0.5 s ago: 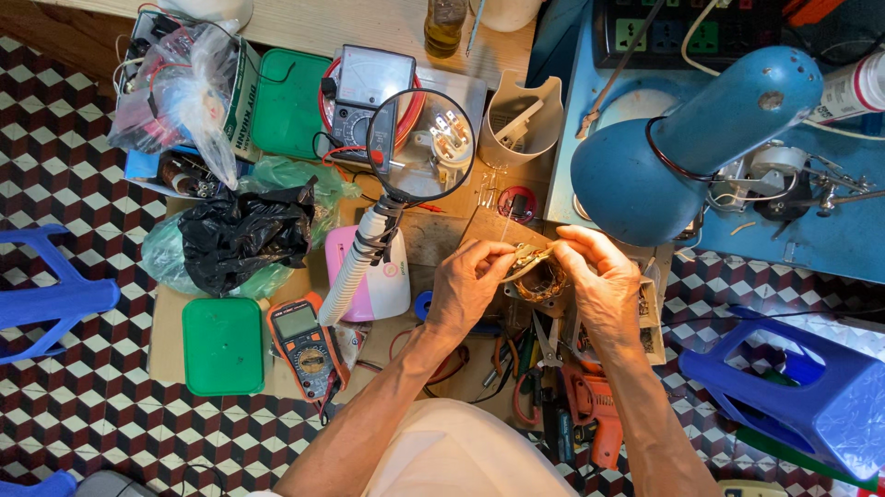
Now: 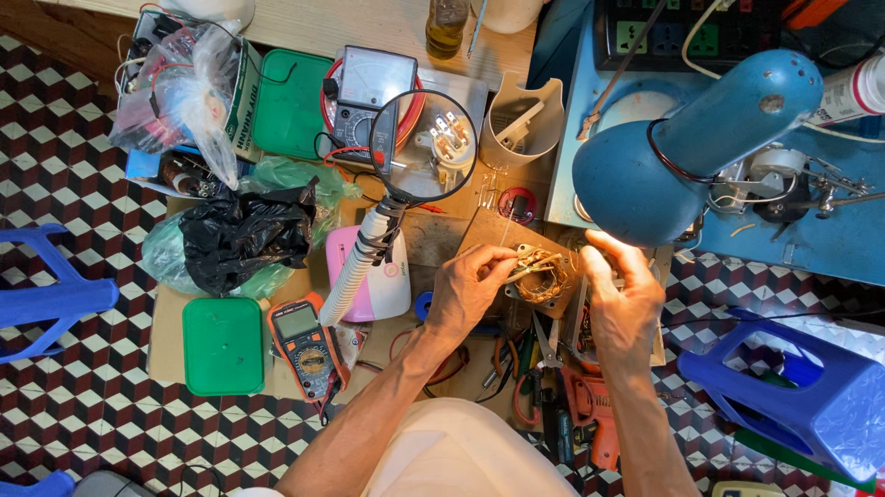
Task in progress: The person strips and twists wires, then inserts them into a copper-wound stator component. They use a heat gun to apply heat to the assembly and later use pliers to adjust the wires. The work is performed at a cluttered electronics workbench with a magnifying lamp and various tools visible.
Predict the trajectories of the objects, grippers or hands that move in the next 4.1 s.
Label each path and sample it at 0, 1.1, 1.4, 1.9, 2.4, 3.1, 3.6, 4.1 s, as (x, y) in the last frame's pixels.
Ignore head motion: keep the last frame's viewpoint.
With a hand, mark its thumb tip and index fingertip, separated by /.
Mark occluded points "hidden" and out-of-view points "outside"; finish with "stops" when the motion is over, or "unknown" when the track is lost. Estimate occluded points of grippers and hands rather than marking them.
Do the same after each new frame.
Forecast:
left hand: (511, 263)/(510, 254) (512, 262)/(510, 251) (507, 264)/(509, 253) (499, 270)/(505, 260) (503, 272)/(513, 258) (520, 286)/(522, 256) (519, 274)/(521, 254) (519, 275)/(520, 254)
right hand: (592, 253)/(593, 236) (534, 267)/(527, 273) (540, 268)/(533, 270) (543, 268)/(535, 269) (540, 268)/(531, 269) (534, 269)/(525, 266) (560, 250)/(564, 229) (551, 251)/(550, 232)

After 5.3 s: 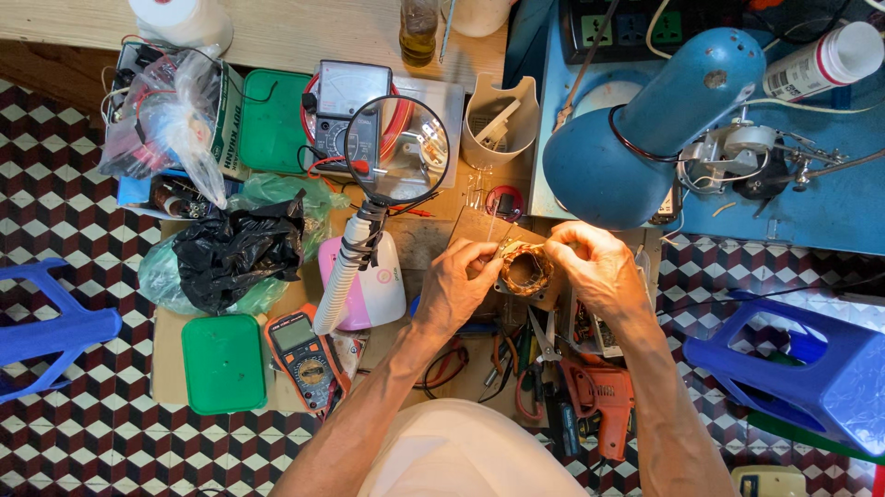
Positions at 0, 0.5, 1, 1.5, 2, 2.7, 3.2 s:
right hand: (551, 246)/(554, 243) (562, 238)/(558, 238) (562, 242)/(556, 241) (560, 244)/(553, 241) (559, 250)/(552, 250) (572, 245)/(559, 246) (568, 247)/(553, 252)

